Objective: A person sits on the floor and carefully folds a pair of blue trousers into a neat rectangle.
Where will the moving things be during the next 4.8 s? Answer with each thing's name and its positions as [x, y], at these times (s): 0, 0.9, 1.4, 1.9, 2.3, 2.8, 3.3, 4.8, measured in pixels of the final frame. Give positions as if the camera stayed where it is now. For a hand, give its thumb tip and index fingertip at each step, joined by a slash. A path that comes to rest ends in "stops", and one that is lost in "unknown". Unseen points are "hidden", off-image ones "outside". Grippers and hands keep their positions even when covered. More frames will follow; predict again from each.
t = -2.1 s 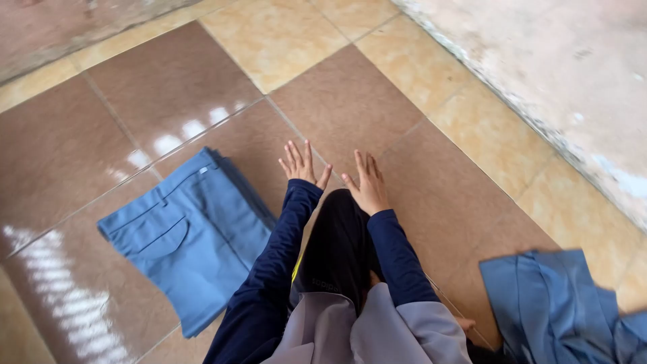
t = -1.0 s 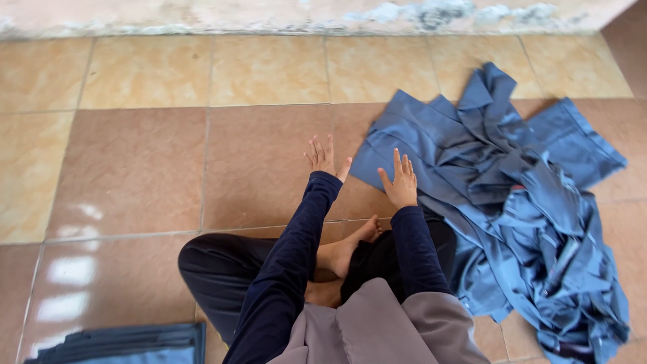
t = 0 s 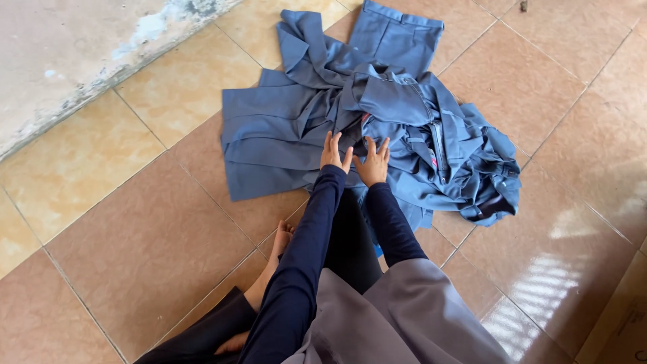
blue trousers: [382, 103] [375, 119] [366, 118] [371, 136] [356, 133] [338, 142] [296, 157] [216, 225]
left hand: [351, 147]/[340, 131] [356, 158]/[345, 143] [358, 174]/[341, 148] [371, 189]/[329, 131] [361, 176]/[337, 152] [331, 175]/[305, 155] [281, 187]/[241, 181] [205, 262]/[189, 260]
right hand: [353, 158]/[367, 136] [344, 170]/[338, 178] [389, 140]/[388, 136] [386, 166]/[390, 166] [378, 154]/[381, 141] [374, 135]/[366, 140] [297, 154]/[298, 153] [238, 222]/[256, 206]

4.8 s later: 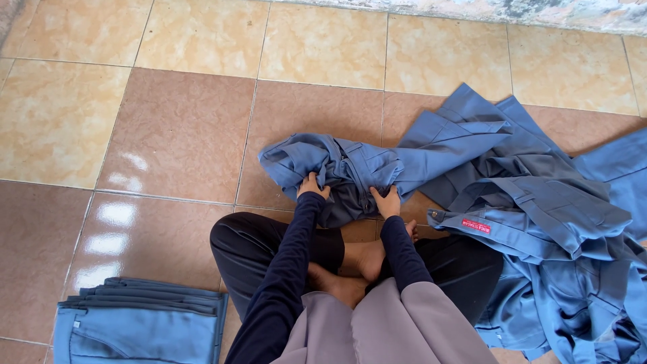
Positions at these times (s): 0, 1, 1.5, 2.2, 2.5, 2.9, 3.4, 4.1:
blue trousers: [354, 170] [358, 173] [355, 174] [355, 170] [356, 165] [355, 173] [366, 176] [364, 180]
left hand: [327, 187]/[317, 175] [276, 46]/[280, 45] [318, 148]/[290, 157] [295, 139]/[289, 135] [289, 127]/[290, 122] [292, 144]/[288, 148] [307, 171]/[300, 173] [308, 172]/[303, 174]
right hand: [372, 184]/[392, 186] [378, 188]/[389, 184] [372, 185]/[391, 183] [380, 175]/[403, 166] [404, 152]/[407, 142] [395, 170]/[395, 155] [428, 159]/[428, 139] [384, 169]/[389, 173]

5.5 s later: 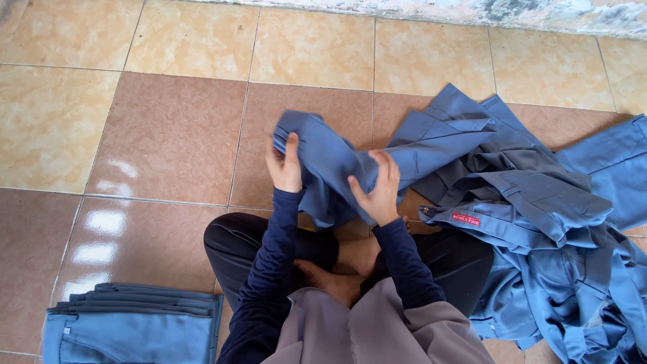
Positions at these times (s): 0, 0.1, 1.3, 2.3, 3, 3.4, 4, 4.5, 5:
blue trousers: [349, 167] [344, 164] [344, 161] [351, 149] [353, 149] [350, 149] [347, 153] [335, 149] [313, 150]
left hand: [294, 139]/[289, 132] [287, 134]/[282, 127] [279, 130]/[278, 132] [235, 164]/[216, 176] [343, 196]/[345, 186] [337, 188]/[338, 179] [316, 167]/[315, 166] [341, 157]/[347, 155] [265, 132]/[250, 137]
right hand: [347, 176]/[368, 152] [342, 188]/[359, 162] [337, 202]/[343, 209] [376, 195]/[376, 196] [371, 182]/[372, 184] [366, 182]/[366, 182] [365, 182]/[368, 181] [381, 186]/[392, 177] [440, 173]/[446, 166]

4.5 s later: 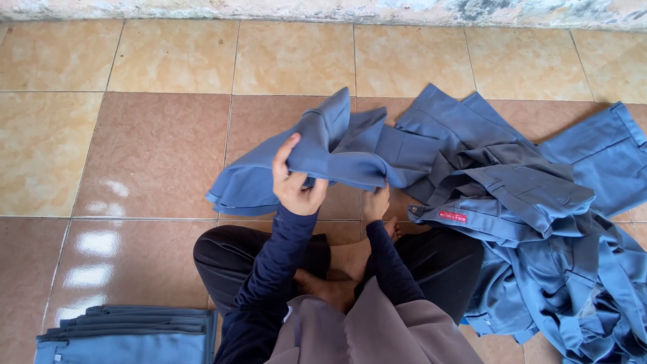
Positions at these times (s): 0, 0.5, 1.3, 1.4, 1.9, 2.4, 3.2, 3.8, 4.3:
blue trousers: [318, 155] [297, 158] [288, 177] [288, 176] [292, 130] [296, 161] [250, 161] stops
left hand: [320, 162]/[325, 160] [245, 142]/[230, 149] [197, 151]/[184, 153] [201, 151]/[191, 151] [223, 153]/[191, 146] [261, 179]/[242, 175] [237, 197]/[211, 183] [273, 199]/[270, 195] [271, 196]/[266, 195]
right hand: [369, 189]/[379, 179] [425, 173]/[430, 165] [416, 188]/[420, 173] [413, 184]/[411, 179] [468, 161]/[465, 153] [399, 194]/[397, 188] [389, 202]/[388, 186] [388, 201]/[388, 188] [392, 192]/[394, 179]

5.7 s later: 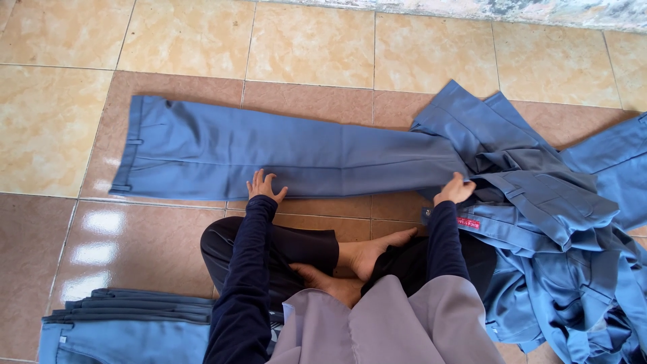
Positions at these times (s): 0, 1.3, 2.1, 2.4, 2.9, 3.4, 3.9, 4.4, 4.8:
blue trousers: [283, 155] [266, 155] [259, 157] [250, 157] [251, 157] [300, 155] [332, 163] stops
left hand: [286, 188]/[274, 177] [293, 179]/[289, 180] [291, 179]/[287, 171] [258, 171]/[253, 166] [265, 183]/[258, 173] [289, 183]/[286, 173] [261, 181]/[244, 176] [242, 173]/[238, 170] [259, 189]/[254, 175]
right hand: [458, 172]/[463, 174] [346, 178]/[348, 174] [307, 196]/[308, 183] [356, 183]/[366, 172] [352, 190]/[361, 186] [408, 180]/[417, 178] [409, 174]/[409, 166] [379, 192]/[377, 184] [380, 192]/[377, 183]

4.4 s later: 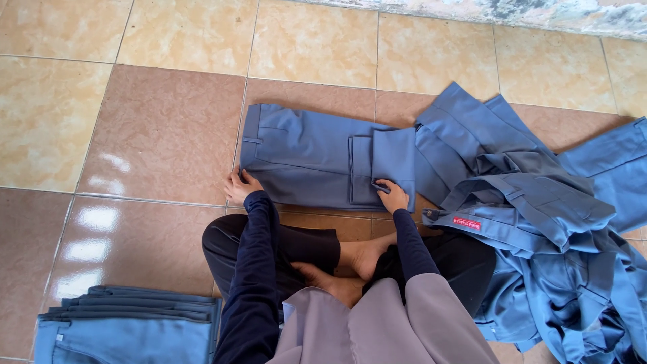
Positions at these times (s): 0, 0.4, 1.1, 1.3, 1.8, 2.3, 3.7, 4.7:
blue trousers: [329, 162] [330, 162] [345, 164] [346, 163] [327, 160] [319, 160] [330, 151] [332, 153]
left hand: [242, 169]/[238, 166] [258, 185]/[253, 172] [276, 182]/[273, 179] [273, 177]/[273, 174] [337, 153]/[330, 156] [282, 147]/[280, 142] [301, 189]/[299, 185] [294, 186]/[284, 181]
right hand: [378, 191]/[376, 182] [380, 191]/[377, 182] [399, 192]/[398, 185] [398, 185]/[401, 178] [340, 173]/[337, 161] [359, 183]/[371, 167] [370, 191]/[366, 174] [365, 193]/[375, 186]

